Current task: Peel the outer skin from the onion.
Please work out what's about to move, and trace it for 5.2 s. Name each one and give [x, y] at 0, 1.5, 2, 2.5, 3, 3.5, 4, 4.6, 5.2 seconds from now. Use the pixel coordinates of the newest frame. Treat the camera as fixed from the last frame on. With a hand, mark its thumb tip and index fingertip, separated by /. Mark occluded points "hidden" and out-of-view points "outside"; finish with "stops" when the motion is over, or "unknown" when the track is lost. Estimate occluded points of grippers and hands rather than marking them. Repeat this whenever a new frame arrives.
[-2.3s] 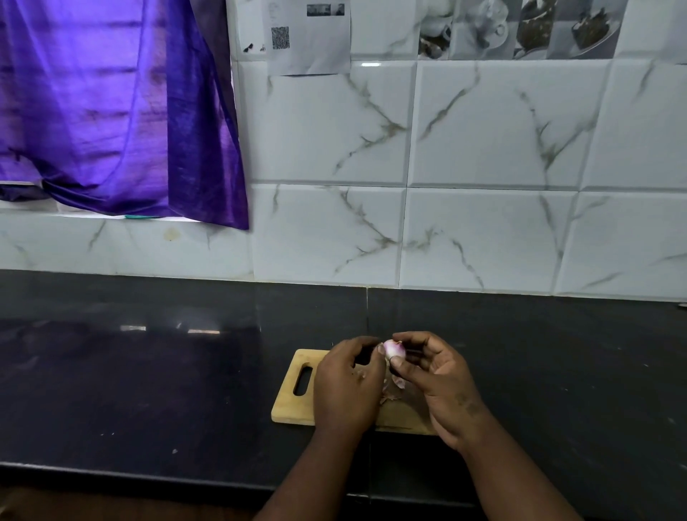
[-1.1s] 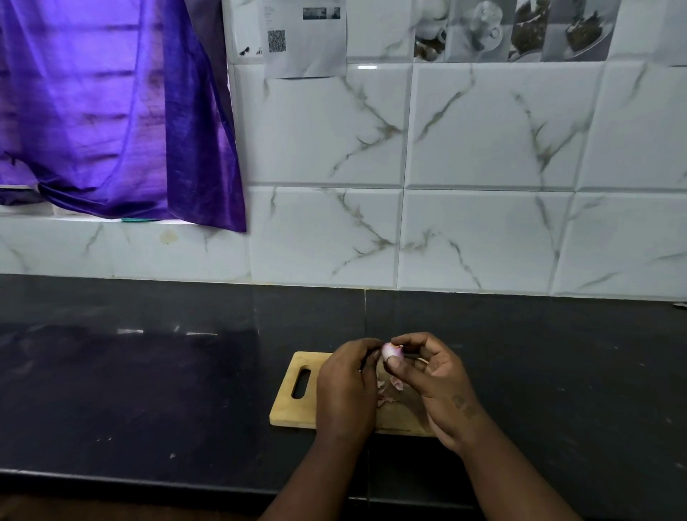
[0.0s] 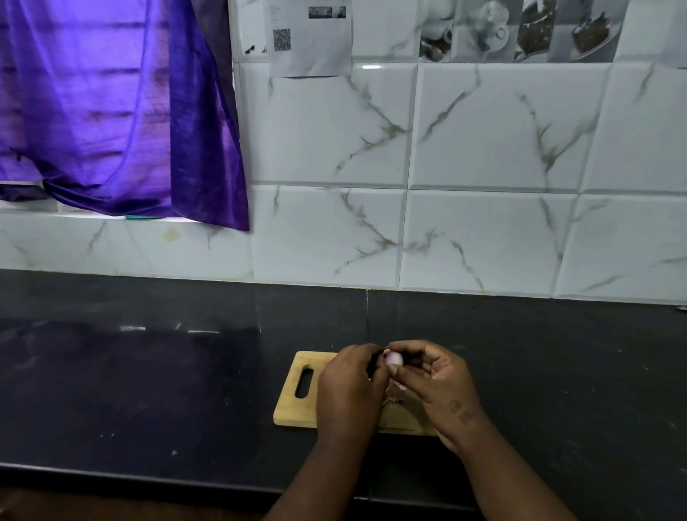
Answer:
left hand: [386, 357]/[384, 351] [379, 351]/[384, 348] [380, 351]/[393, 348] [361, 353]/[379, 349] [384, 351]/[385, 343] [388, 354]/[386, 352] [382, 351]/[390, 358] [368, 346]/[375, 358] [357, 358]/[367, 357]

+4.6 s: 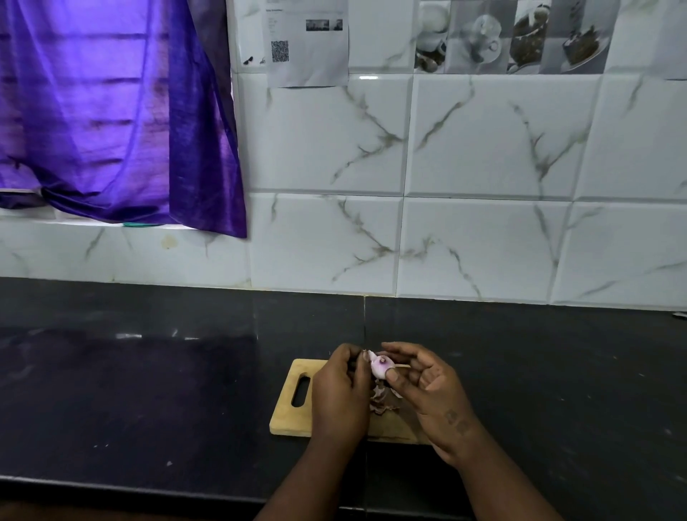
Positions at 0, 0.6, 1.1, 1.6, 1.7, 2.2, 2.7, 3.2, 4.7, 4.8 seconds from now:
left hand: [365, 354]/[371, 366] [354, 366]/[364, 365] [382, 358]/[381, 375] [384, 366]/[380, 373] [387, 366]/[378, 376] [371, 362]/[375, 355] [382, 361]/[383, 366] [365, 364]/[369, 363] [371, 363]/[382, 358] [375, 356]/[385, 358]
right hand: [386, 371]/[386, 349] [389, 372]/[385, 355] [387, 374]/[386, 362] [385, 371]/[390, 360] [386, 370]/[390, 357] [394, 367]/[389, 355] [392, 363]/[397, 357] [390, 372]/[401, 358] [398, 363]/[398, 343] [392, 364]/[396, 340]

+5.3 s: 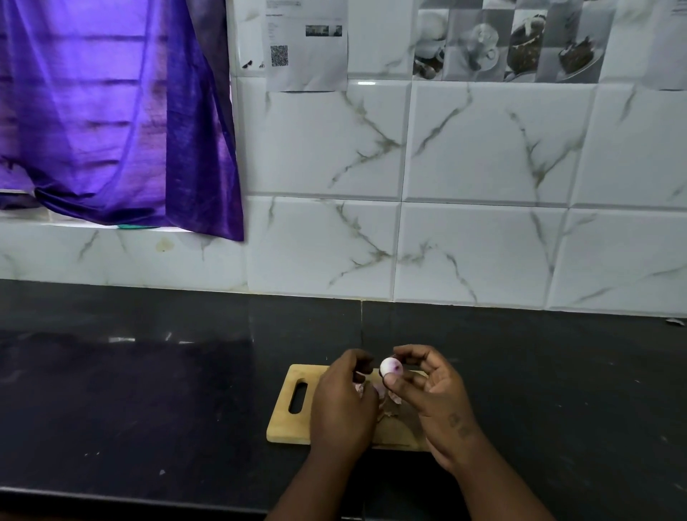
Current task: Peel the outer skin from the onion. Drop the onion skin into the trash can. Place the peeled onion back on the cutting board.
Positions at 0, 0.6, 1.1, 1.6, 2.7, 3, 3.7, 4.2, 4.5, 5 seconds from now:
small onion: [391, 368] [390, 378] [418, 364] [382, 357] outside outside outside outside outside [235, 436]
pile of pink onion skins: [382, 401] [382, 401] [382, 401] hidden outside outside hidden hidden hidden hidden
left hand: [377, 377]/[378, 361] [374, 372]/[382, 370] [344, 354]/[342, 373] [373, 323]/[392, 352] outside outside outside outside outside [214, 465]/[210, 437]
right hand: [389, 382]/[395, 358] [380, 393]/[386, 371] [425, 348]/[412, 365] [386, 338]/[367, 354] outside outside outside outside outside [223, 459]/[233, 428]

